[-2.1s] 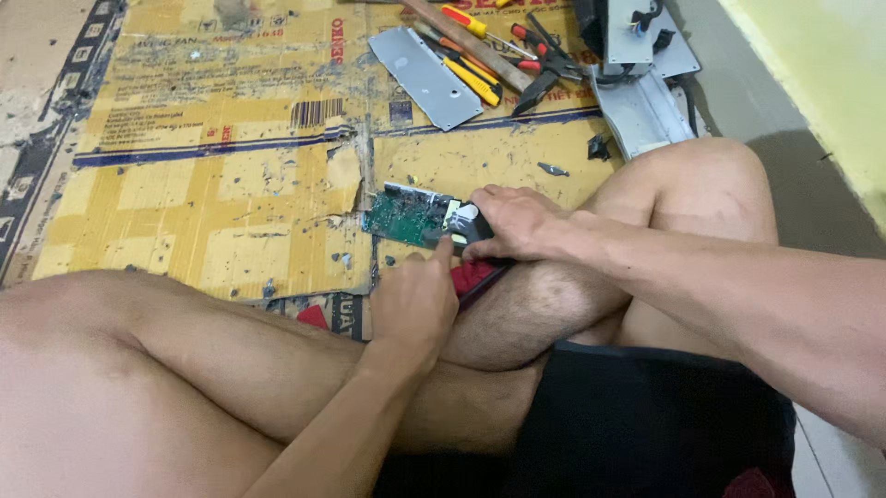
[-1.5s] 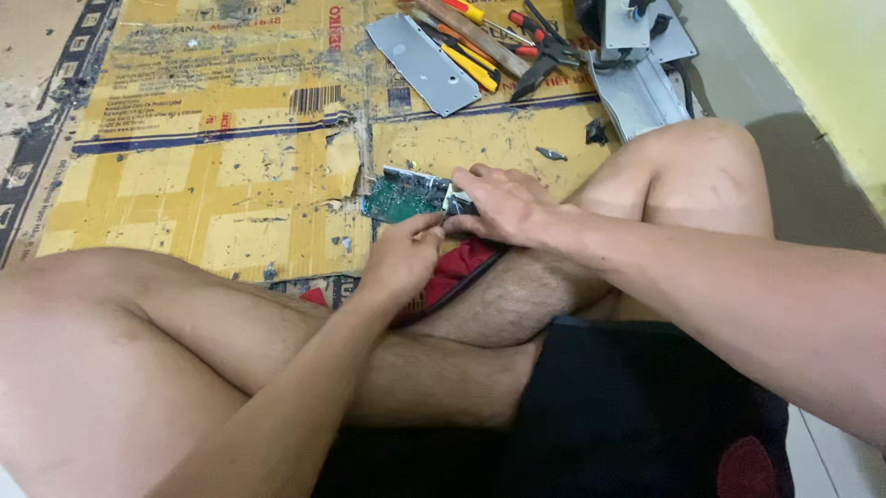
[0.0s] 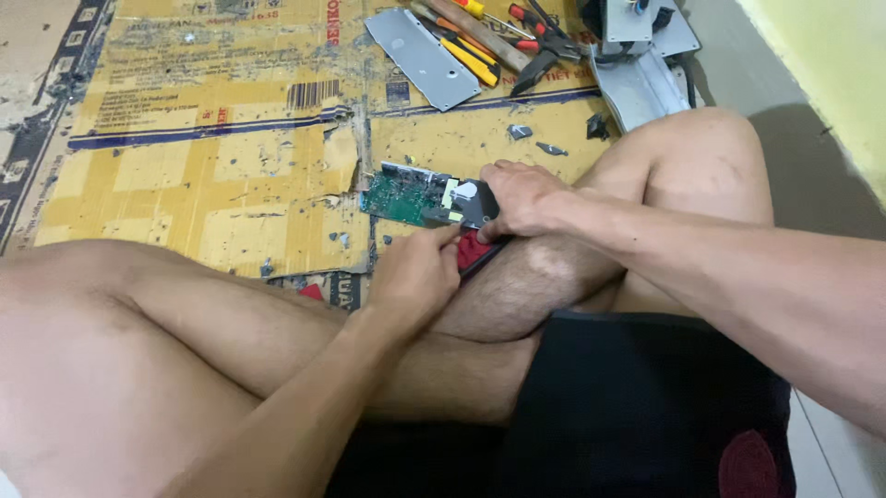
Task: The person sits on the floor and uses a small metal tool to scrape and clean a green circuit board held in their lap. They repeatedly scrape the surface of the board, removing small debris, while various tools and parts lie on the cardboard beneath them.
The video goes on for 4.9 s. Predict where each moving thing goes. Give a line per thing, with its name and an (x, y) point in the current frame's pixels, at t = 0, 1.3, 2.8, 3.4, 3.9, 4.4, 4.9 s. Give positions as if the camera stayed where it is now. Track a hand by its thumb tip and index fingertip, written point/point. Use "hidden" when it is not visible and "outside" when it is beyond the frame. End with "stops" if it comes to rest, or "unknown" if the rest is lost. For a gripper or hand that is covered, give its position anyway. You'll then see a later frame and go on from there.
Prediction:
small metal screwdriver: (458, 228) (451, 229) (455, 212) (450, 206) (445, 231) (419, 230) hidden
left hand: (455, 248)/(471, 236) (437, 242)/(446, 232) (451, 225)/(461, 212) (454, 223)/(465, 216) (434, 250)/(444, 237) (407, 236)/(414, 236) (411, 229)/(399, 244)
right hand: (483, 241)/(485, 187) (468, 224)/(481, 201) (475, 245)/(477, 194) (460, 235)/(463, 191) (463, 198)/(465, 204) (456, 250)/(478, 199) (464, 251)/(469, 188)

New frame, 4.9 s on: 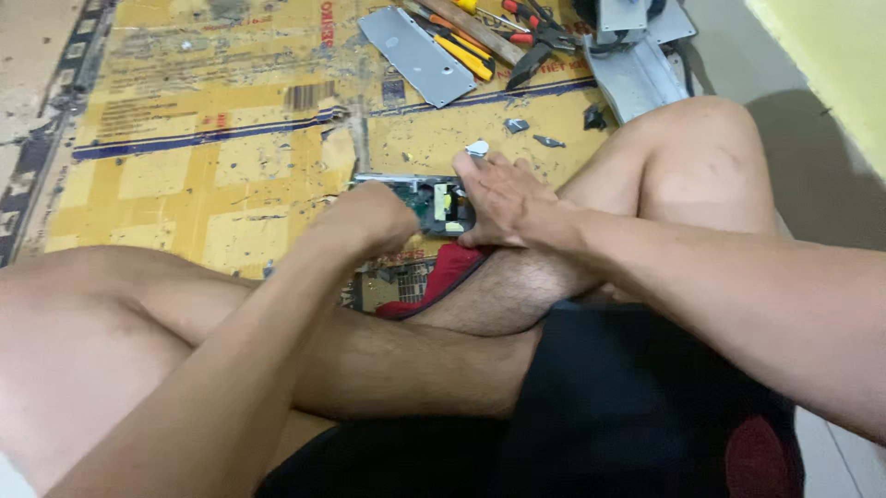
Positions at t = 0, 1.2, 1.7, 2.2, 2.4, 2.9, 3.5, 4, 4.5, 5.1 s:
green circuit board: (421, 203) (420, 182) (421, 188) stops
left hand: (407, 225)/(397, 240) (426, 222)/(428, 229) (428, 224)/(423, 240) (435, 219)/(439, 220) (412, 236)/(416, 239) (415, 245)/(417, 235) (396, 241)/(410, 226) (399, 249)/(415, 236) (428, 224)/(406, 233) (423, 236)/(427, 229)

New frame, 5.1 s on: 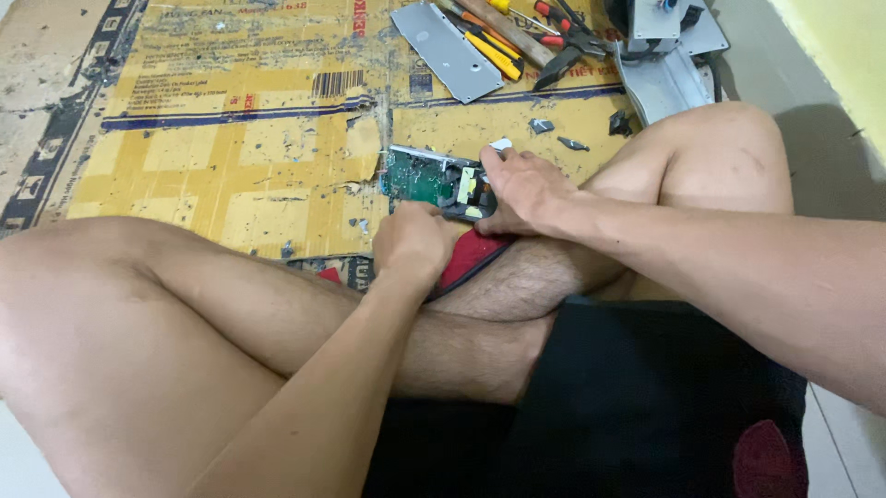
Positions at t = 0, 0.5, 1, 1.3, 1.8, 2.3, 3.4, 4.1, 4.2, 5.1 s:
left hand: (443, 227)/(447, 221) (436, 219)/(442, 209) (437, 227)/(445, 218) (443, 209)/(426, 210) (430, 216)/(436, 221) (425, 209)/(430, 212) (446, 211)/(424, 213) (444, 218)/(446, 215) (447, 220)/(448, 215) (449, 206)/(434, 201)

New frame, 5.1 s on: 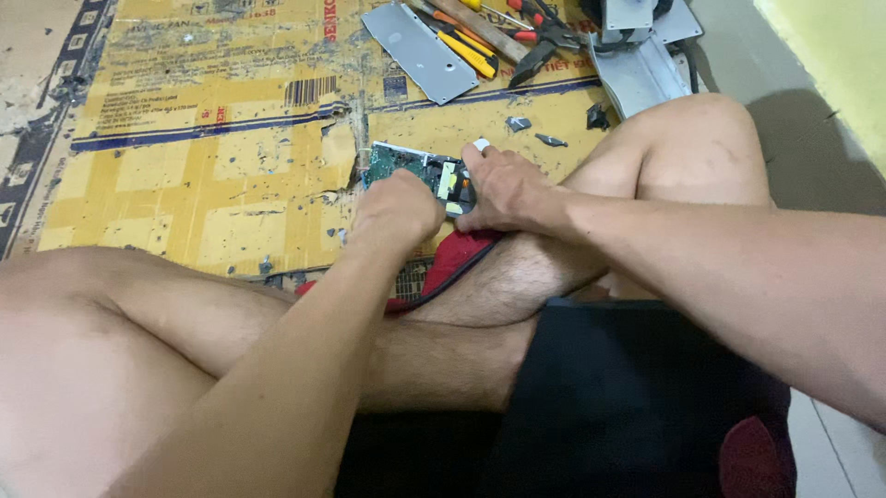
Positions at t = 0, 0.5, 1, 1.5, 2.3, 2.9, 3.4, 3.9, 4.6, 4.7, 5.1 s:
small metal screwdriver: (423, 210) (423, 208) (424, 205) (423, 205) (414, 194) (428, 198) (413, 216) (411, 217) (410, 213) (409, 210) (430, 190)
left hand: (424, 211)/(410, 206) (430, 223)/(436, 223) (413, 208)/(417, 212) (410, 214)/(423, 216) (405, 219)/(412, 219) (414, 212)/(424, 214) (403, 230)/(413, 223) (401, 227)/(408, 220) (403, 226)/(407, 222) (396, 221)/(401, 216) (417, 200)/(427, 196)
right hand: (448, 230)/(475, 171) (448, 230)/(474, 171) (453, 226)/(473, 173) (451, 232)/(472, 173) (458, 235)/(473, 180) (450, 222)/(451, 161) (448, 220)/(438, 175) (441, 209)/(437, 187) (444, 201)/(431, 202) (446, 203)/(429, 201) (439, 216)/(466, 169)

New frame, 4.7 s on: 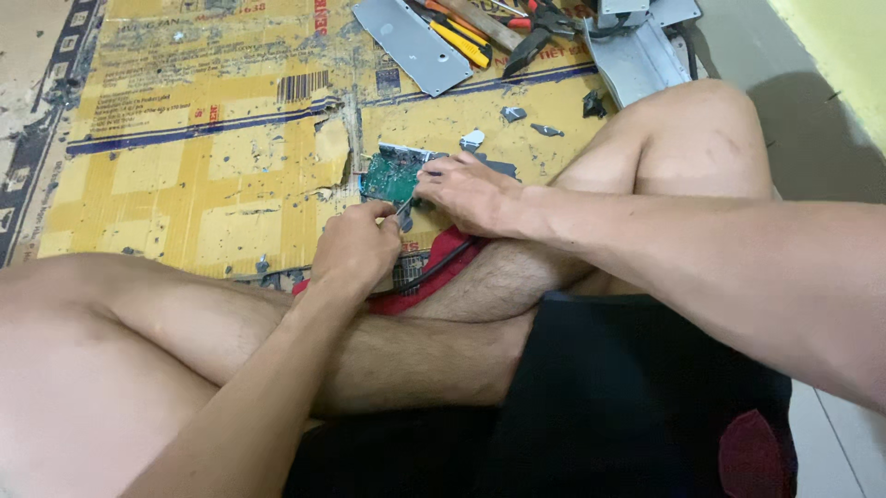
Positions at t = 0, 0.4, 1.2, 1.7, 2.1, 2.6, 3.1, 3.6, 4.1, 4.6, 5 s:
small metal screwdriver: (403, 208) (423, 186) (410, 203) (415, 192) (416, 166) (384, 206) (378, 190) (370, 195) (382, 197) (376, 197) (383, 202)
left hand: (390, 219)/(395, 213) (410, 197)/(421, 193) (413, 224)/(426, 221) (396, 212)/(408, 214) (404, 186)/(419, 180) (373, 218)/(386, 218) (367, 207)/(378, 199) (367, 215)/(379, 205) (372, 216)/(383, 216) stops
right hand: (440, 199)/(424, 197) (433, 213)/(460, 165) (439, 212)/(461, 164) (438, 210)/(461, 165) (440, 212)/(461, 162) (438, 211)/(459, 162) (417, 244)/(404, 220) (439, 217)/(458, 165) stops

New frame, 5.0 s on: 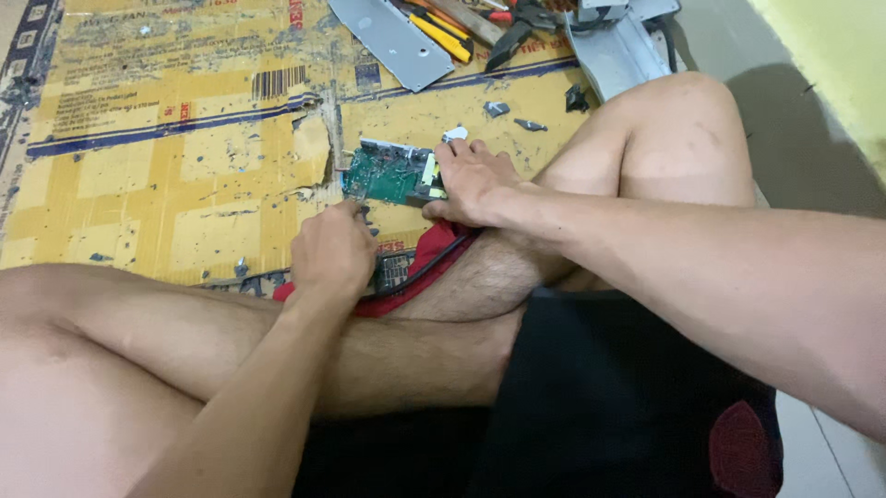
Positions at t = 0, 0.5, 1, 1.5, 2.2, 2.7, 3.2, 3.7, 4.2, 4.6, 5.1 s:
small metal screwdriver: (364, 202) (362, 191) (349, 196) (389, 204) (408, 207) (420, 208) (427, 192) (436, 199) (412, 206) (433, 191) hidden
left hand: (356, 222)/(364, 219) (360, 230)/(358, 216) (344, 229)/(351, 222) (380, 238)/(393, 224) (398, 218)/(406, 215) (402, 211)/(413, 207) (432, 215)/(435, 217) (439, 209)/(444, 203) (405, 216)/(414, 209) (433, 221)/(432, 210) (407, 211)/(417, 217)
right hand: (427, 211)/(441, 164) (424, 206)/(442, 158) (426, 204)/(441, 155) (427, 206)/(438, 156) (455, 222)/(445, 150) (450, 228)/(446, 157) (452, 216)/(447, 154) (450, 209)/(457, 149) (452, 222)/(443, 164) (444, 222)/(450, 162) (442, 226)/(450, 162)

